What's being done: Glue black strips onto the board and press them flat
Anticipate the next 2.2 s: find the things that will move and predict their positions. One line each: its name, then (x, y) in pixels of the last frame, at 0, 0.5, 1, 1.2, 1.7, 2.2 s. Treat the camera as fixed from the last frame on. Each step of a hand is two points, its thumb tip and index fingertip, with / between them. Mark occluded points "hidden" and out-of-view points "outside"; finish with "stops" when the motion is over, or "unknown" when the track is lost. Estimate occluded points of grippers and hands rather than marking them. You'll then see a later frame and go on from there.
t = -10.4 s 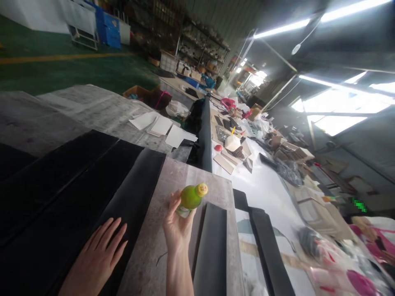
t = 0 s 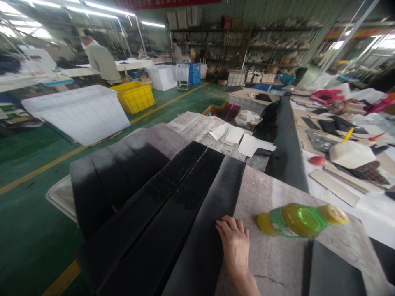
right hand: (219, 226)/(217, 224) (221, 225)/(217, 225) (241, 245)/(238, 240) (241, 241)/(238, 235) (279, 247)/(265, 223) (303, 216)/(287, 205)

